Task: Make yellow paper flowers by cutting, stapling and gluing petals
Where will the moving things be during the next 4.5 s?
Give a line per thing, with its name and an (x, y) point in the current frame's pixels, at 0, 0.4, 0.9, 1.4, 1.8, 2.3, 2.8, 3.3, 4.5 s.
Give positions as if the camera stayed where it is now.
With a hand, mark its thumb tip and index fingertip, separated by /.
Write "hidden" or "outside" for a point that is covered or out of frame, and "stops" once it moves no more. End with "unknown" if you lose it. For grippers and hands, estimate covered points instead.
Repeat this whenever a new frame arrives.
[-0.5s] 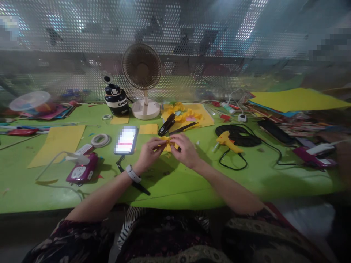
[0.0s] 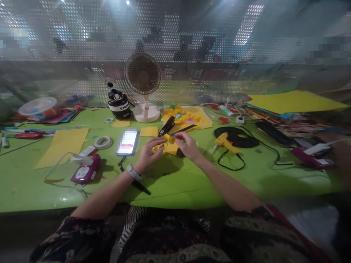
small yellow paper flower: (170, 139) (169, 137) (167, 141) (166, 142) (167, 142) (188, 129) hidden hidden hidden
left hand: (163, 146)/(167, 142) (166, 146)/(168, 142) (162, 143)/(163, 144) (162, 144)/(162, 147) (162, 143)/(161, 147) (162, 143)/(162, 145) (161, 142)/(161, 144) (155, 137)/(154, 138) (149, 152)/(146, 150)
right hand: (175, 139)/(175, 137) (174, 141)/(172, 141) (172, 143)/(169, 143) (172, 144)/(169, 143) (172, 144)/(171, 144) (187, 126)/(188, 126) (180, 126)/(179, 128) (169, 151)/(170, 147) (172, 154)/(171, 151)

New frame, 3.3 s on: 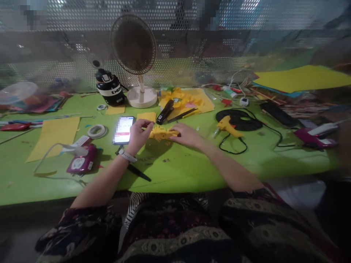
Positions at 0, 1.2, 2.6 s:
left hand: (153, 123)/(152, 124) (148, 139)/(144, 138) (161, 134)/(161, 134)
right hand: (169, 137)/(169, 133) (171, 141)/(170, 137) (185, 123)/(181, 123)

